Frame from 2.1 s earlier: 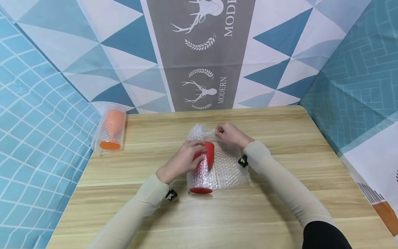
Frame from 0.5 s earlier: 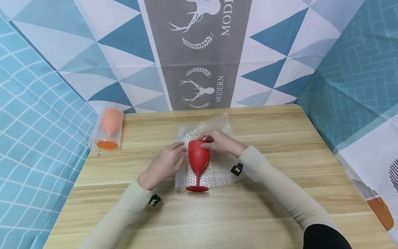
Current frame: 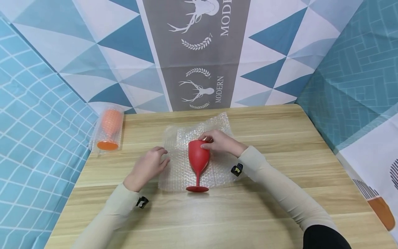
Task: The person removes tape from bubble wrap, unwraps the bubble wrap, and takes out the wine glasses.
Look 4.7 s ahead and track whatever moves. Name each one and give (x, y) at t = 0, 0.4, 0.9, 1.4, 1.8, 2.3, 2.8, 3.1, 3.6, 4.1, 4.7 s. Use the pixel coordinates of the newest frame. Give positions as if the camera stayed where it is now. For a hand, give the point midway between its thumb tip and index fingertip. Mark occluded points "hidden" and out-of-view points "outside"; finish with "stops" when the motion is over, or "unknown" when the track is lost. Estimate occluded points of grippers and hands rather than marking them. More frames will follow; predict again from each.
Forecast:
left hand: (163, 158) (159, 167) (159, 171) (163, 155) (168, 153) (168, 161) (168, 163) (171, 165) stops
right hand: (196, 145) (197, 145) (197, 145) (202, 137) (214, 141) (217, 146) (218, 147) (218, 148) (215, 153) (204, 174) (195, 182)

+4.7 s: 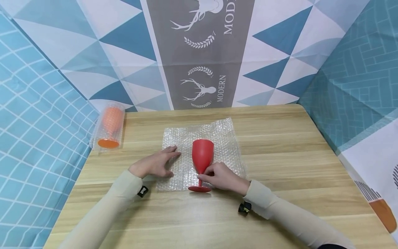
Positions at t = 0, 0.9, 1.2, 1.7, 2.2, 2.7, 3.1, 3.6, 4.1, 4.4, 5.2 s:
red wine glass: (202, 160) (201, 159) (198, 160) (193, 158) (196, 149) (203, 134) (207, 127) (209, 123) (211, 120) (213, 116) (216, 111)
right hand: (197, 182) (198, 180) (198, 180) (196, 179) (199, 171) (203, 155) (206, 147) (207, 139) (207, 132) (208, 128) (208, 123)

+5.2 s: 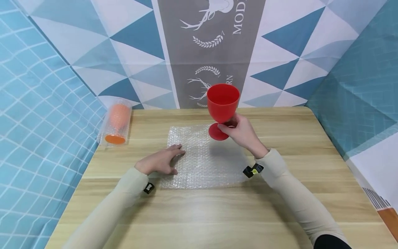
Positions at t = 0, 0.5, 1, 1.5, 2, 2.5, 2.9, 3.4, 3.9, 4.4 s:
red wine glass: (222, 111) (223, 110) (225, 109) (225, 108) (223, 108) (221, 106) (221, 106) (220, 104) (219, 102) (219, 100)
right hand: (215, 122) (217, 120) (219, 118) (219, 117) (219, 116) (217, 115) (217, 114) (215, 112) (215, 110) (216, 108)

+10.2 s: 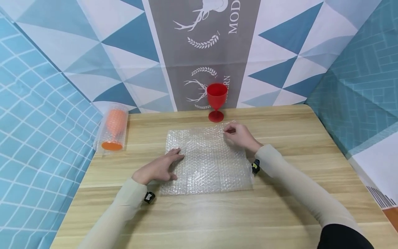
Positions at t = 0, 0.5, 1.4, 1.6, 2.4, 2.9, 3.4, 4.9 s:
clear bubble wrap sheet: (206, 158) (206, 158) (206, 157) (205, 155) (206, 157) (210, 157) (221, 153) (247, 146)
left hand: (176, 169) (176, 169) (176, 169) (175, 170) (158, 174) (164, 175) (176, 172) (204, 167)
right hand: (221, 133) (232, 149) (241, 167) (242, 167) (241, 167) (246, 164) (258, 160) (283, 154)

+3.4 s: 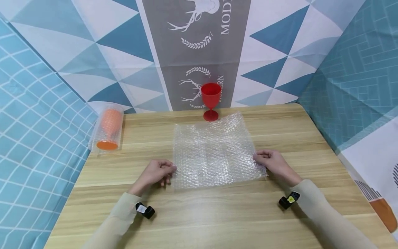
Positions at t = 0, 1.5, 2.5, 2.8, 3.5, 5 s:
clear bubble wrap sheet: (216, 151) (240, 143) (254, 139) (258, 138) (263, 134) (272, 129)
left hand: (171, 170) (198, 164) (216, 160) (220, 158) (226, 154) (239, 156)
right hand: (251, 157) (275, 151) (290, 142) (293, 140) (298, 137) (309, 133)

